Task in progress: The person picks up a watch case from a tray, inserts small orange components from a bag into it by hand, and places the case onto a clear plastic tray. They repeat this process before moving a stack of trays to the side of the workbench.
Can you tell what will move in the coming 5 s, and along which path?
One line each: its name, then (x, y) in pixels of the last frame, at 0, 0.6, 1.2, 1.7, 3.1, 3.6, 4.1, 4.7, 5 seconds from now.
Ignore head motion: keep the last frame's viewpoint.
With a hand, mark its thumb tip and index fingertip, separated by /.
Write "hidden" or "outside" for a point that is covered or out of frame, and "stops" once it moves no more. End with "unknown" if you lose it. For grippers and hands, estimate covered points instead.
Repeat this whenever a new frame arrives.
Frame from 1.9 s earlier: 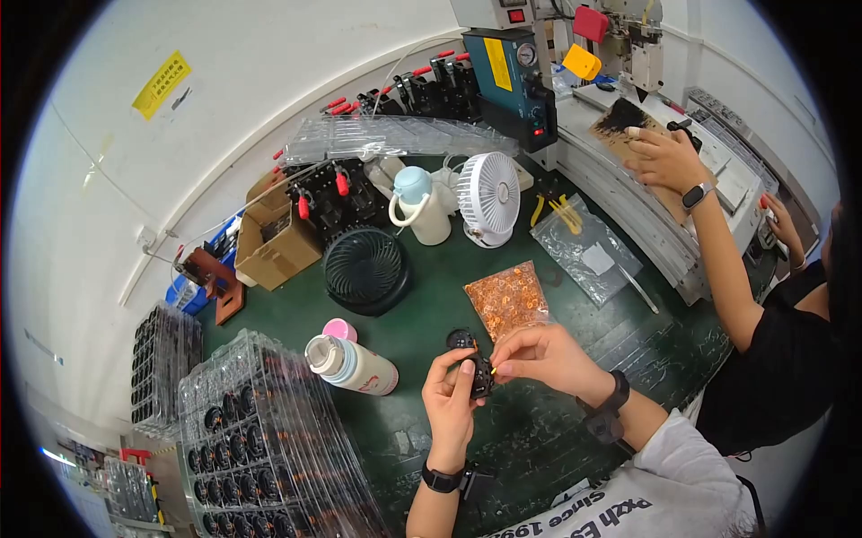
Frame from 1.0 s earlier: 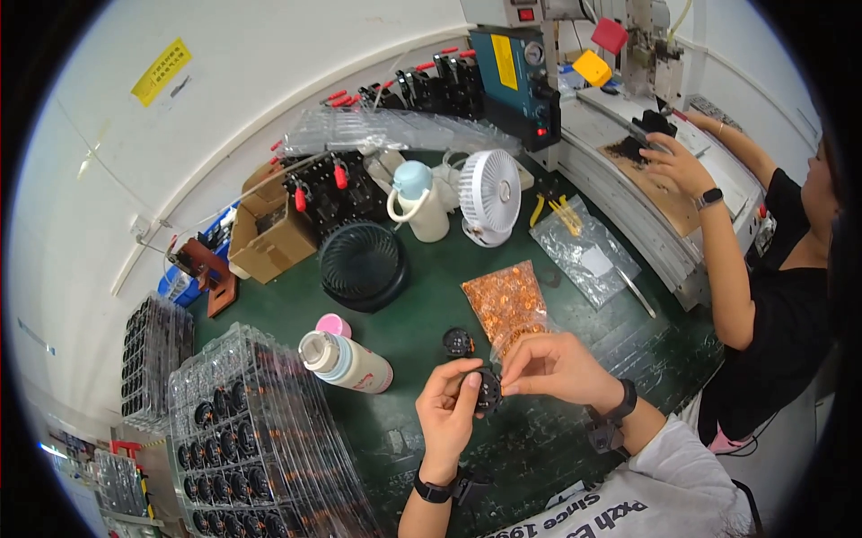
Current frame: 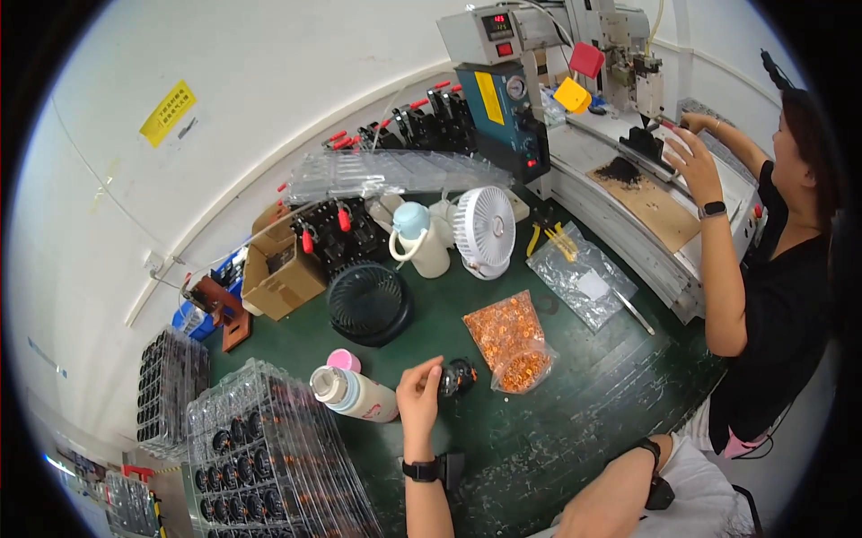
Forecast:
round black watch case: (448, 381) (456, 366) (338, 438) (194, 499) (187, 415) (199, 406) (205, 392) (231, 406) hidden
small stack of black watch cases: (462, 373) (462, 373) (336, 453) (206, 509) (191, 417) (205, 409) hidden hidden hidden
left hand: (431, 369)/(433, 361) (470, 363)/(449, 337) (462, 376)/(456, 360) (232, 523)/(197, 499) (205, 423)/(188, 413) (218, 416)/(194, 401) (232, 400)/(206, 391) (215, 390)/(211, 391) (231, 453)/(214, 432)
right hand: outside outside (662, 533)/outside (626, 512)/(582, 525) (558, 497)/(537, 484) unknown

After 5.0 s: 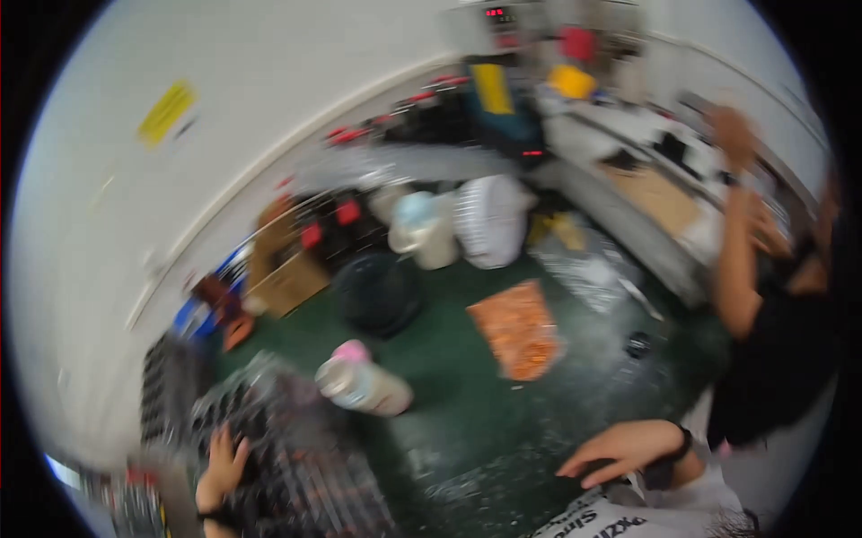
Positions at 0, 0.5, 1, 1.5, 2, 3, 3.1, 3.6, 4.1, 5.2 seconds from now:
round black watch case: (637, 344) (642, 345) (583, 374) (498, 383) (497, 380) (502, 384) (504, 384) (505, 384) (507, 386) (566, 435)
left hand: (243, 449)/(225, 428) (492, 530)/(510, 480) (574, 374)/(572, 375) (493, 370)/(489, 363) (492, 370)/(492, 360) (495, 372)/(496, 361) (495, 372)/(497, 361) (500, 372)/(500, 360) (503, 376)/(499, 360) (554, 421)/(538, 392)
right hand: (587, 487)/(564, 474) (642, 368)/(636, 323) (581, 393)/(588, 352) (542, 354)/(537, 351) (527, 365)/(526, 358) (519, 382)/(517, 375) (520, 382)/(518, 376) (524, 381)/(518, 362) (531, 386)/(519, 368) (596, 437)/(598, 419)

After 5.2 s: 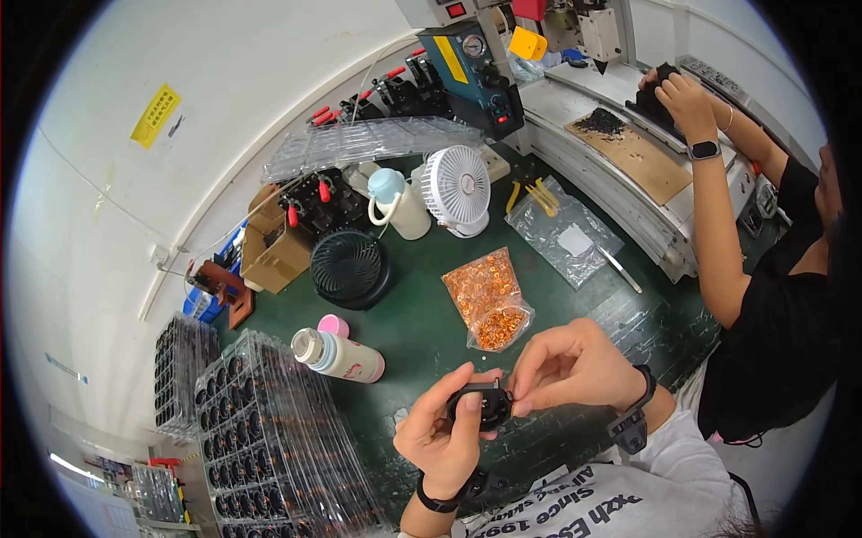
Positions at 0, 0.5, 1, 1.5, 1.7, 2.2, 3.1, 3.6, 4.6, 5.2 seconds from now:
round black watch case: (482, 408) (472, 395) (233, 365) hidden hidden hidden hidden hidden hidden hidden
stack of clear plastic trays of watch cases: (267, 437) (267, 437) (267, 437) (267, 437) (267, 437) (291, 457) (248, 445) (214, 414) (208, 357) (208, 357)
round black watch case: hidden hidden (623, 314) (623, 314) (623, 314) (623, 314) (623, 314) (623, 314) (623, 314) (595, 326)
left hand: (472, 392)/(459, 362) (454, 384)/(446, 357) (223, 359)/(217, 355) (260, 342)/(235, 360) (248, 390)/(199, 387) outside (337, 492)/(290, 513) (282, 456)/(243, 470) (256, 429)/(236, 428) (442, 422)/(414, 396)
right hand: (524, 414)/(525, 395) (513, 400)/(516, 388) (541, 418)/(534, 410) (537, 407)/(528, 398) (470, 439)/(451, 423) (321, 436)/(326, 425) (286, 426)/(295, 389) (239, 401)/(258, 367) (552, 399)/(558, 368) (584, 339)/(607, 288)

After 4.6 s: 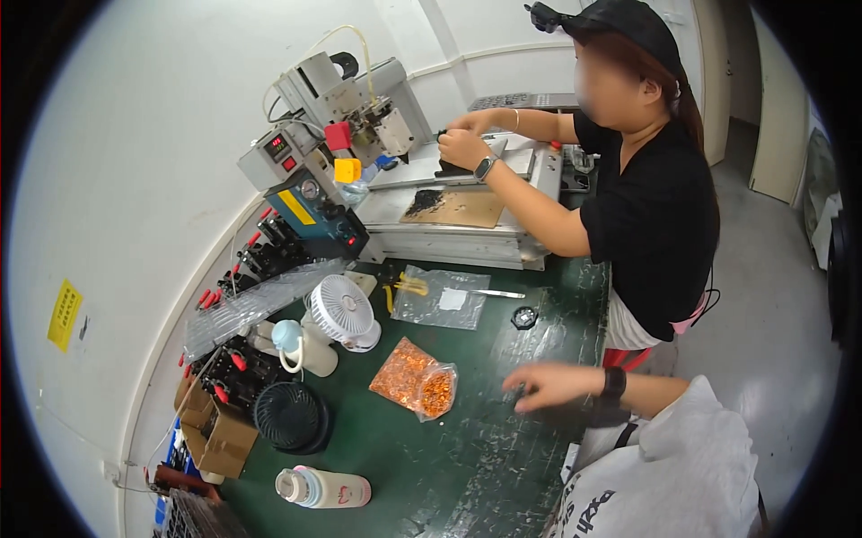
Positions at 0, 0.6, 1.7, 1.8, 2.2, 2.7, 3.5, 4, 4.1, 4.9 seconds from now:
round black watch case: (524, 317) (508, 340) (421, 428) (420, 431) (419, 431) (420, 432) (427, 432) (409, 439) (412, 445) (419, 449)
round black watch case: hidden hidden (518, 333) (518, 333) (518, 333) (518, 333) (518, 333) (521, 332) (521, 332) (451, 422)
left hand: outside (445, 485)/(407, 481) (424, 425)/(409, 417) (420, 426)/(408, 418) (417, 430)/(408, 420) (420, 430)/(409, 421) (427, 428)/(413, 421) (403, 438)/(392, 429) (400, 440)/(392, 433) (453, 421)/(439, 420)
right hand: (518, 410)/(505, 389) (509, 357)/(498, 310) (445, 389)/(443, 387) (442, 392)/(438, 390) (427, 416)/(422, 414) (429, 421)/(424, 418) (437, 421)/(436, 413) (493, 374)/(476, 356) (526, 352)/(503, 323) (464, 417)/(444, 393)

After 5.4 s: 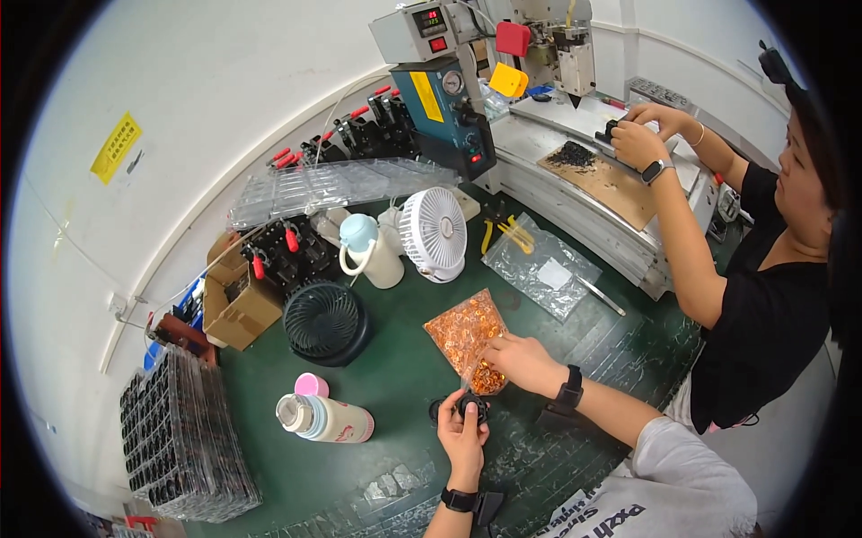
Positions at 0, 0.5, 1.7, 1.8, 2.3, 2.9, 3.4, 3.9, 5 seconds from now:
round black watch case: (471, 409) (457, 407) (455, 411) (455, 411) (430, 408) (438, 411) stops
round black watch case: hidden hidden (613, 336) (613, 336) (616, 336) (619, 336) (496, 415) stops
left hand: (471, 402)/(463, 389) (455, 404)/(447, 389) (455, 404)/(441, 381) (455, 405)/(442, 382) (418, 398)/(419, 391) (433, 398)/(425, 387) (488, 410)/(482, 406) (490, 404)/(487, 394) (488, 405)/(485, 396)
right hand: (501, 362)/(491, 357) (476, 392)/(472, 384) (479, 406)/(478, 400) (479, 407)/(480, 399) (577, 364)/(574, 343) (621, 354)/(616, 325) (512, 401)/(505, 371) (490, 367)/(481, 359) (486, 371)/(485, 361)

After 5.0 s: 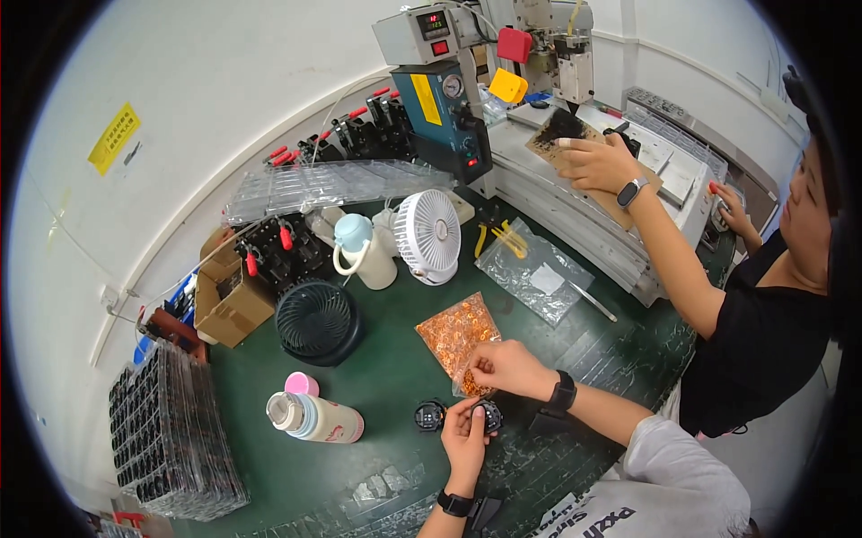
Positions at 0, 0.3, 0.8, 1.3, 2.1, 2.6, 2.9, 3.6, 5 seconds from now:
round black watch case: (486, 417) (466, 417) (455, 415) (453, 418) (460, 419) (421, 414) (424, 414) (427, 413) (431, 405)
left hand: (479, 408)/(476, 399) (458, 407)/(457, 397) (448, 405)/(445, 394) (447, 406)/(441, 395) (455, 411)/(447, 398) (416, 405)/(413, 394) (421, 406)/(417, 396) (439, 427)/(421, 398) (436, 420)/(413, 383)
right hand: (477, 374)/(476, 365) (476, 385)/(472, 383) (475, 406)/(469, 402) (478, 410)/(472, 403) (484, 414)/(481, 405) (492, 368)/(490, 362) (492, 368)/(487, 361) (488, 382)/(489, 374) (595, 370)/(592, 332)

